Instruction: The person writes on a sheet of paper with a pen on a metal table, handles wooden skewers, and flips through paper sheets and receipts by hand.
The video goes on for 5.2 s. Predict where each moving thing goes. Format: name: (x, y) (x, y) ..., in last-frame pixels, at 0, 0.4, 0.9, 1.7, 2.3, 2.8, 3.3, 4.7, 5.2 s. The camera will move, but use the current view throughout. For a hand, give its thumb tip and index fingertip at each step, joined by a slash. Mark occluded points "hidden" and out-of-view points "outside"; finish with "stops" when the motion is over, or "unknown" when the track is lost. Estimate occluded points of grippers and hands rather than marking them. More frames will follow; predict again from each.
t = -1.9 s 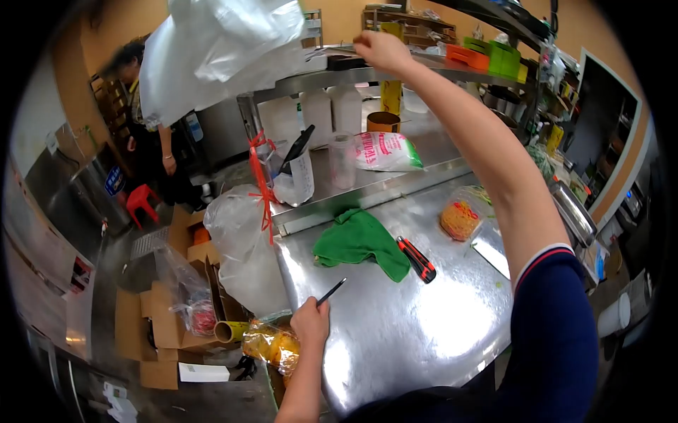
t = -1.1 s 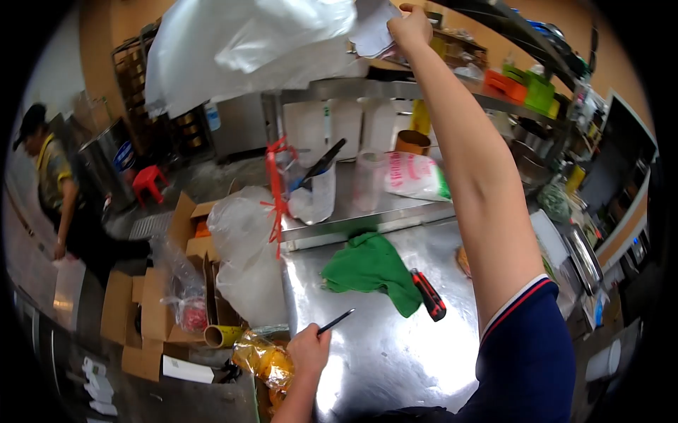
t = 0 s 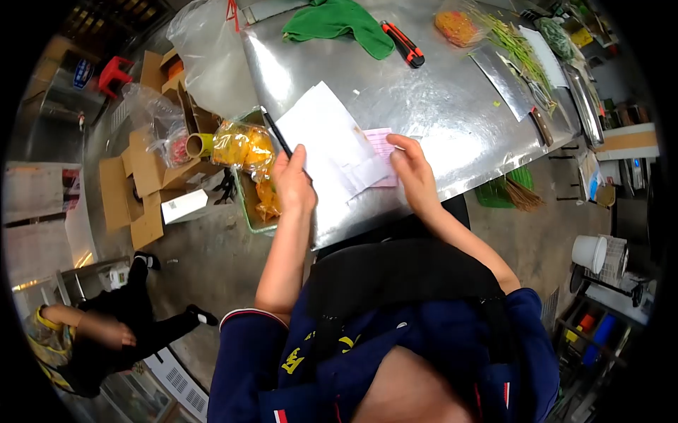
black pen: (276, 133) (287, 191) (315, 199) (311, 154) (451, 174) (428, 159) (415, 157) (413, 160) (411, 163)
stack of white paper sheets: (328, 143) (338, 190) (372, 205) (373, 171) (386, 173) (382, 175) (376, 175) (376, 169) (375, 170)
pink receipt: (381, 157) (399, 164) (411, 158) hidden hidden hidden hidden hidden hidden
left hand: (301, 146)/(302, 138) (309, 201)/(303, 183) (339, 211)/(332, 196) (322, 173)/(319, 162) (374, 197)/(362, 185) (358, 190)/(352, 168) (356, 175)/(333, 161) (361, 170)/(356, 162) (362, 169)/(356, 162)
right hand: (386, 161)/(386, 140) (424, 161)/(418, 145) (402, 198)/(389, 182) (409, 170)/(410, 147) (429, 165)/(427, 157) (412, 153)/(405, 147) (401, 154)/(396, 143) stops

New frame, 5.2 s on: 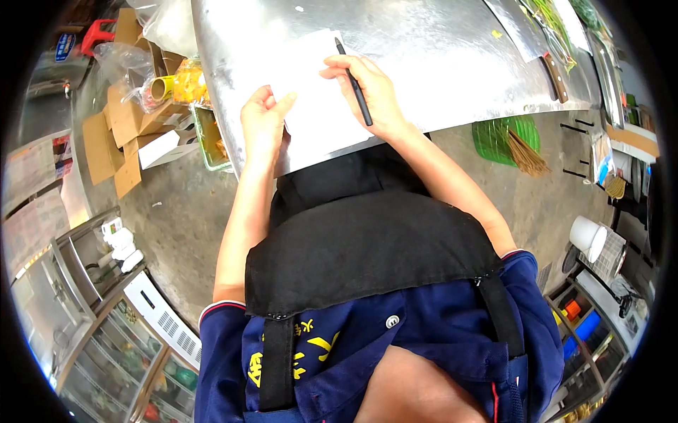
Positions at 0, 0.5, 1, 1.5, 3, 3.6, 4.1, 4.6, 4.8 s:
black pen: (354, 82) (350, 87) (362, 86) (371, 88) (377, 75) (372, 79) (384, 74) stops
stack of white paper sheets: (312, 93) (310, 92) (308, 91) (299, 84) (299, 81) (312, 86) (321, 75) (300, 71) (296, 71)
left hand: (293, 93)/(290, 85) (292, 93)/(288, 85) (289, 93)/(285, 86) (278, 92)/(272, 85) (272, 89)/(268, 89) (282, 95)/(277, 86) (297, 100)/(295, 96) (279, 92)/(276, 88) (276, 93)/(276, 89)
right hand: (341, 77)/(330, 63) (338, 80)/(325, 69) (349, 81)/(336, 69) (356, 84)/(344, 72) (355, 75)/(358, 52) (343, 79)/(349, 56) (350, 74)/(363, 56) (364, 72)/(368, 53) (366, 76)/(365, 56)

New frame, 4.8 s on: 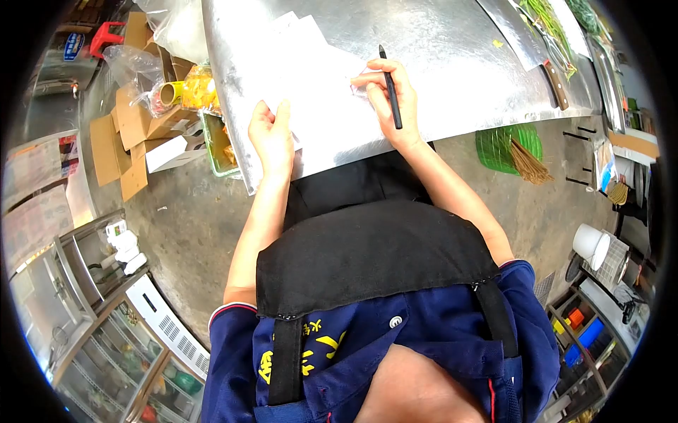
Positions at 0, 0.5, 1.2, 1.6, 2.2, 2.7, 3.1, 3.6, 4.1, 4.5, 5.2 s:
black pen: (390, 88) (375, 95) (373, 92) (371, 91) (376, 95) stops
right hand: (372, 86)/(371, 67) (365, 93)/(355, 80) (365, 90)/(353, 73) (362, 92)/(353, 74) (365, 92)/(356, 77) stops

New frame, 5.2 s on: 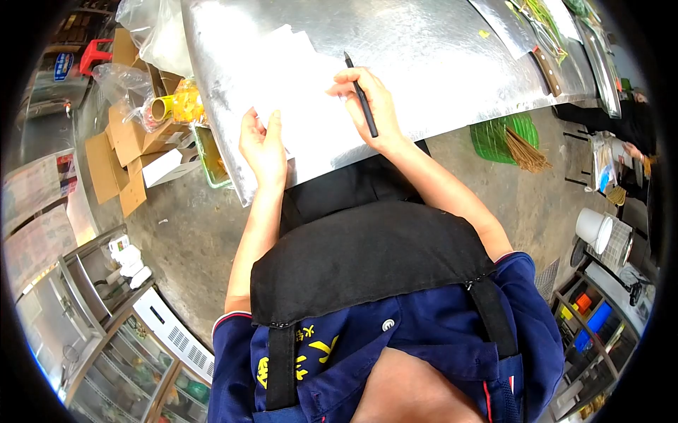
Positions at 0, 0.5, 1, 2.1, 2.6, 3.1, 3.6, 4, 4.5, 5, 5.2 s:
black pen: (361, 95) (366, 93) (376, 89) (363, 45) (337, 63) (339, 75) (368, 64) (318, 86) (384, 64) (350, 90) (357, 82)
stack of white paper sheets: (291, 90) (286, 88) (282, 87) (236, 88) (233, 93) (233, 91) (233, 101) (239, 120) (206, 121) (275, 120) (249, 128)
pink receipt: hidden hidden (331, 72) (302, 55) (291, 56) (294, 64) (301, 71) (257, 77) stops
left hand: (275, 112)/(261, 104) (273, 112)/(265, 105) (271, 114)/(265, 105) (235, 119)/(234, 107) (230, 121)/(230, 109) (224, 120)/(228, 108) (208, 130)/(224, 110) (208, 147)/(224, 124) (208, 152)/(210, 136) (254, 143)/(254, 121) (246, 152)/(239, 133)
right hand: (350, 98)/(340, 81) (350, 92)/(345, 79) (356, 86)/(359, 64) (336, 50)/(347, 27) (331, 67)/(322, 48) (331, 71)/(326, 52) (346, 53)/(348, 45) (289, 99)/(295, 74) (338, 73)/(347, 47) (317, 107)/(320, 77) (324, 91)/(337, 67)

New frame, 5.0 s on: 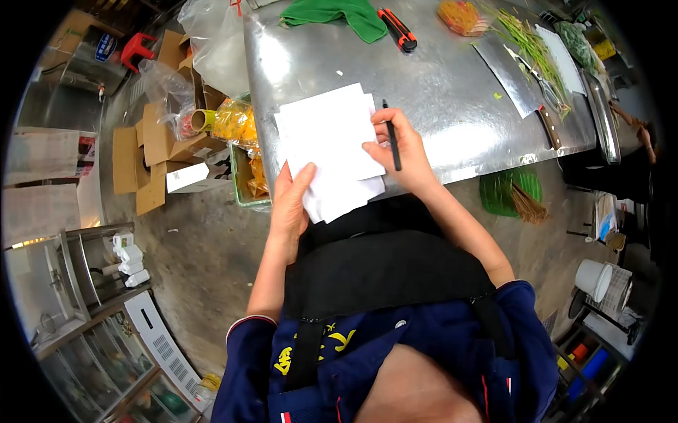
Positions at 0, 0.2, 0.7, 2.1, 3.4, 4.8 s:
black pen: (392, 136) (398, 131) (396, 120) (397, 116) (380, 114) (406, 115)
stack of white paper sheets: (329, 150) (302, 154) (267, 171) (298, 120) (287, 161) (349, 170)
pink receipt: (347, 113) (347, 113) (346, 109) (344, 166) (357, 144) (407, 135)
left hand: (311, 165)/(309, 148) (297, 173)/(290, 157) (256, 176)/(258, 160) (322, 153)/(324, 137) (268, 161)/(273, 151) (323, 121)/(346, 111)
right hand: (365, 147)/(371, 123) (372, 134)/(383, 117) (374, 127)/(386, 105) (364, 122)/(384, 105) (351, 117)/(362, 106) (383, 131)/(402, 106)

